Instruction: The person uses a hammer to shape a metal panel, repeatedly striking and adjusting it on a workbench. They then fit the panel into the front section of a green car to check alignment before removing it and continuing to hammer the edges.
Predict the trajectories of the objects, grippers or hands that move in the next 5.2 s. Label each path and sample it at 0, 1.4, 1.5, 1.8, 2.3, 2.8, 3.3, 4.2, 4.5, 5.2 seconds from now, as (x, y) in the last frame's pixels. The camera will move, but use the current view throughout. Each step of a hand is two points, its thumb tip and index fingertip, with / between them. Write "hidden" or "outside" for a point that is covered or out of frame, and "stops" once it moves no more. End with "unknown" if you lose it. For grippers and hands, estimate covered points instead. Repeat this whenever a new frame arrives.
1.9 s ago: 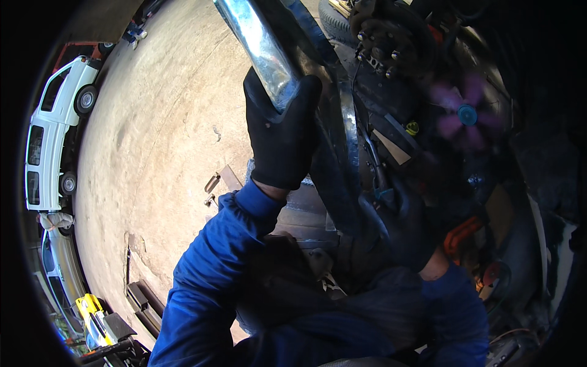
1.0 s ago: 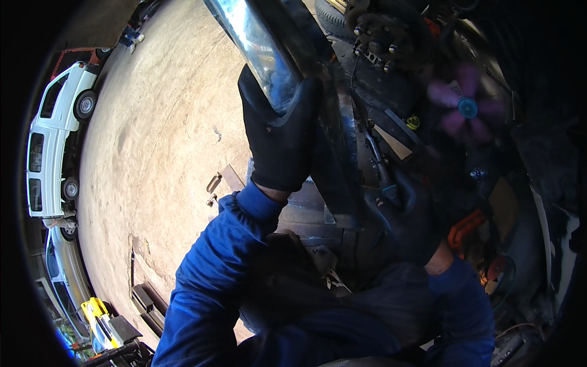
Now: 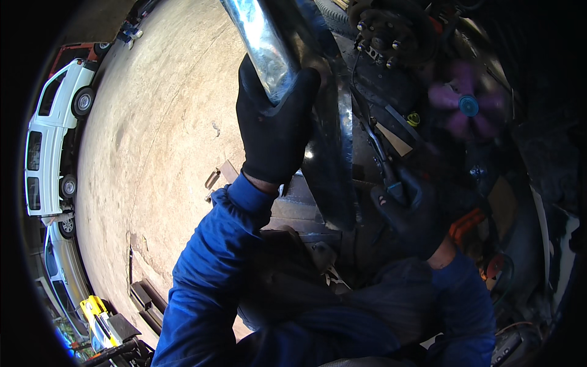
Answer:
shiny bent sheet-metal panel: (326, 81) (326, 107) (326, 102) (333, 105) (335, 104) (330, 105) (330, 107) (320, 102) (307, 94) (313, 99)
tin snips with dark teal handles: (381, 151) (384, 156) (384, 153) (382, 151) (386, 151) (388, 152) (389, 154) (371, 173) (383, 156) (379, 150)
left hand: (317, 78)/(286, 53) (320, 92)/(298, 59) (320, 90)/(298, 58) (330, 89)/(306, 57) (332, 90)/(311, 57) (322, 86)/(308, 59) (319, 87)/(315, 66) (300, 85)/(299, 70) (278, 82)/(288, 72) (281, 81)/(298, 77)
right hand: (378, 196)/(383, 160) (389, 205)/(389, 170) (389, 204)/(388, 169) (387, 199)/(383, 171) (392, 200)/(387, 177) (395, 199)/(393, 166) (398, 201)/(395, 168) (384, 210)/(383, 175) (388, 197)/(389, 161) (388, 194)/(388, 154)

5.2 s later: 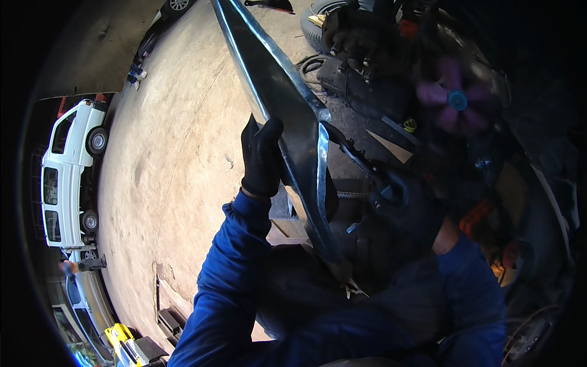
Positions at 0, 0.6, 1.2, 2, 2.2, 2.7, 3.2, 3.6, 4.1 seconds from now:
shiny bent sheet-metal panel: (299, 128) (301, 129) (272, 127) (299, 136) (297, 135) (272, 119) (298, 127) (309, 131) (315, 133)
tin snips with dark teal handles: (362, 162) (366, 160) (366, 149) (376, 149) (363, 166) (398, 140) (381, 159) (374, 162) (374, 166)
left hand: (269, 119)/(284, 112) (279, 126)/(281, 106) (248, 113)/(288, 98) (274, 117)/(308, 113) (274, 117)/(309, 107) (244, 112)/(264, 108) (278, 116)/(284, 106) (292, 119)/(294, 105) (299, 123)/(298, 106)
right hand: (376, 201)/(373, 164) (386, 197)/(381, 163) (385, 189)/(385, 146) (405, 178)/(401, 133) (394, 204)/(385, 168) (418, 187)/(417, 153) (399, 196)/(395, 166) (388, 201)/(386, 167) (388, 201)/(385, 171)

